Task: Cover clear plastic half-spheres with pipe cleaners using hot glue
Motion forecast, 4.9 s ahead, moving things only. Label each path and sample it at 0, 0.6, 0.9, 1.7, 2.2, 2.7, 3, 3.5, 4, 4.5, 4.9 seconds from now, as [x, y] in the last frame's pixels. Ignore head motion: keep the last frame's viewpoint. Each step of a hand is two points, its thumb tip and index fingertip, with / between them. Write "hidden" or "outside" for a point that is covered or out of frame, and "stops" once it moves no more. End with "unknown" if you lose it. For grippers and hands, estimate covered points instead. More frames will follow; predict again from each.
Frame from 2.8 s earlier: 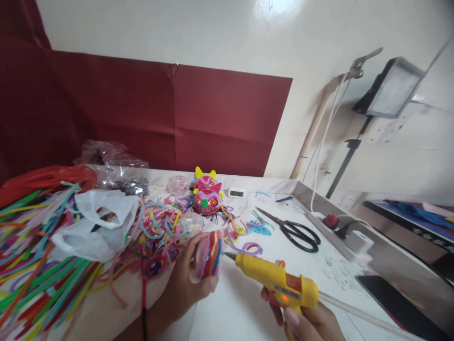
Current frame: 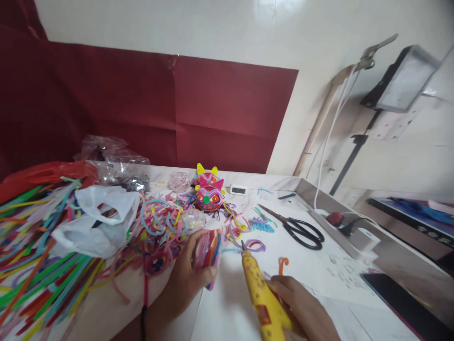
half-sphere wrapped in striped pipe cleaners: [208, 255] [210, 256] [213, 260] [215, 262] [218, 264] [218, 266] [218, 266] [218, 266] [220, 268] [221, 272] [222, 273]
yellow hot glue gun: hidden [245, 310] [246, 330] stops
left hand: [209, 267]/[209, 234] [210, 270]/[209, 233] [211, 274]/[211, 237] [214, 275]/[213, 239] [212, 282]/[217, 241] [214, 283]/[217, 243] [213, 285]/[217, 243] [214, 285]/[217, 244] [213, 288]/[220, 245] [218, 297]/[228, 252] [222, 298]/[230, 254]

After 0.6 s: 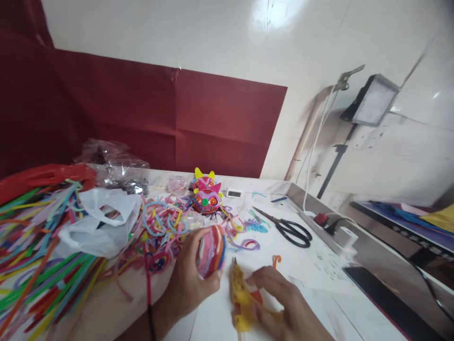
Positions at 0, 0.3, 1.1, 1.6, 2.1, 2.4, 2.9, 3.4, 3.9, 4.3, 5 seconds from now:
half-sphere wrapped in striped pipe cleaners: [211, 252] [214, 256] [215, 257] [218, 260] [218, 261] [218, 261] [218, 261] [220, 263] stops
yellow hot glue gun: [243, 298] [245, 313] stops
left hand: [210, 266]/[209, 231] [211, 269]/[212, 234] [214, 270]/[213, 237] [212, 277]/[217, 238] [214, 278]/[217, 240] [213, 280]/[217, 240] [214, 279]/[217, 240] [213, 282]/[220, 242] [218, 290]/[227, 249] [222, 290]/[229, 250] [217, 287]/[228, 250]
right hand: [252, 300]/[245, 292] [226, 275]/[226, 280] [224, 268]/[227, 280] [226, 271]/[230, 282] [224, 279]/[230, 287] [225, 279]/[232, 289] [225, 282]/[231, 291] [226, 280]/[233, 292] [237, 260]/[236, 282] [240, 257]/[237, 278] [238, 261]/[236, 283]

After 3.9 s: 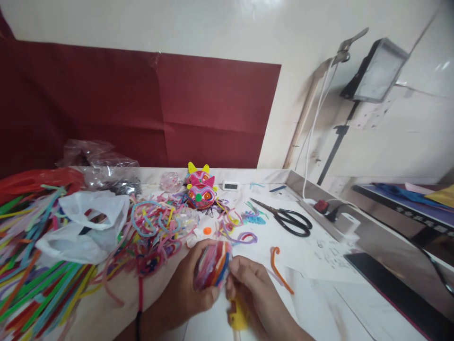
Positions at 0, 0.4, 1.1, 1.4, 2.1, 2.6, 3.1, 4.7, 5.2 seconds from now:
half-sphere wrapped in striped pipe cleaners: [213, 266] [214, 267] [213, 267] [213, 267] [212, 267] [211, 265] [211, 266] [206, 276] [210, 272]
left hand: [211, 291]/[219, 247] [215, 291]/[222, 248] [210, 288]/[220, 248] [213, 291]/[220, 251] [206, 286]/[217, 247] [205, 285]/[213, 244] [206, 285]/[215, 247] [196, 248]/[203, 262] unknown
right hand: [228, 260]/[228, 283] [231, 257]/[230, 279] [229, 261]/[228, 284] [229, 260]/[228, 280] [230, 261]/[228, 284] [226, 273]/[223, 280] [222, 272]/[225, 286] [224, 269]/[220, 253] [227, 261]/[226, 253]

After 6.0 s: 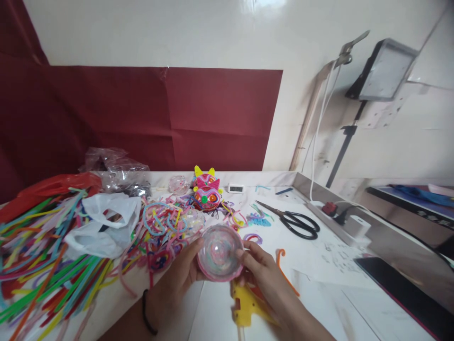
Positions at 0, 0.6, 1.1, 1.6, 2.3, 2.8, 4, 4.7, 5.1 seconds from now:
half-sphere wrapped in striped pipe cleaners: [221, 253] [231, 242] [227, 243] [216, 248] [216, 248] [217, 261] [202, 279] stops
left hand: [201, 276]/[204, 247] [205, 235]/[213, 242] [201, 233]/[214, 247] [194, 234]/[219, 237] [220, 277]/[206, 230] [203, 232]/[215, 242] [190, 270]/[192, 279] [178, 250]/[188, 240] [176, 246]/[182, 235]
right hand: [235, 248]/[235, 249] [243, 245]/[240, 254] [240, 243]/[237, 238] [237, 258]/[231, 236] [240, 255]/[235, 240] [243, 262]/[238, 237] [222, 248]/[225, 258] [186, 223]/[188, 214] [189, 219]/[193, 205]

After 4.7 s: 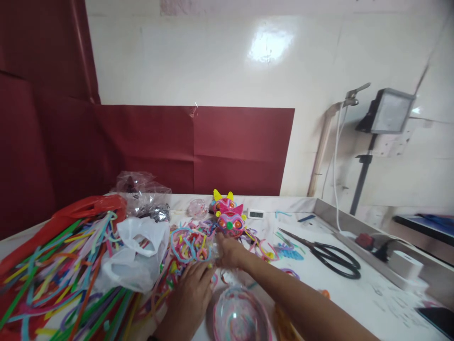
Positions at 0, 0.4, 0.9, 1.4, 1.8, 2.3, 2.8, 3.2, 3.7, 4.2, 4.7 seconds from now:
clear plastic half-sphere with glue specks: [215, 248] [219, 244] [225, 234] [223, 250] [223, 253] [230, 241] [258, 237] [266, 268] [271, 270] [280, 269] [285, 269]
left hand: [210, 284]/[219, 272] [206, 279]/[212, 265] [205, 278]/[213, 271] unknown
right hand: [213, 251]/[213, 240] [219, 246]/[221, 231] [230, 249]/[229, 224] [225, 267]/[229, 235] [227, 270]/[228, 236] [228, 257]/[235, 227] [259, 247]/[262, 233] [277, 292]/[275, 258] [279, 295]/[284, 254] [285, 289]/[302, 253] [288, 287]/[304, 254]

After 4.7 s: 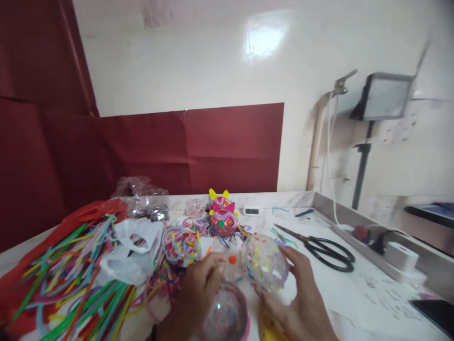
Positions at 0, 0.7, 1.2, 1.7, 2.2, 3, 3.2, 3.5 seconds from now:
clear plastic half-sphere with glue specks: [266, 263] [264, 265] [263, 266] [262, 269] [256, 272] stops
pink pipe-cleaner eye with blue center: [180, 292] [180, 292] [179, 296] [179, 287] [201, 261] [237, 276] stops
left hand: [218, 264]/[225, 266] [179, 291]/[187, 279] [189, 295]/[189, 287] [185, 280]/[186, 275] [202, 256]/[196, 256] [236, 264]/[229, 267] [236, 266]/[231, 273] [239, 268]/[230, 273]
right hand: [263, 279]/[279, 248] [261, 282]/[274, 249] [261, 282]/[271, 250] [261, 284]/[271, 251] [259, 293]/[265, 255] [256, 296]/[263, 257] stops

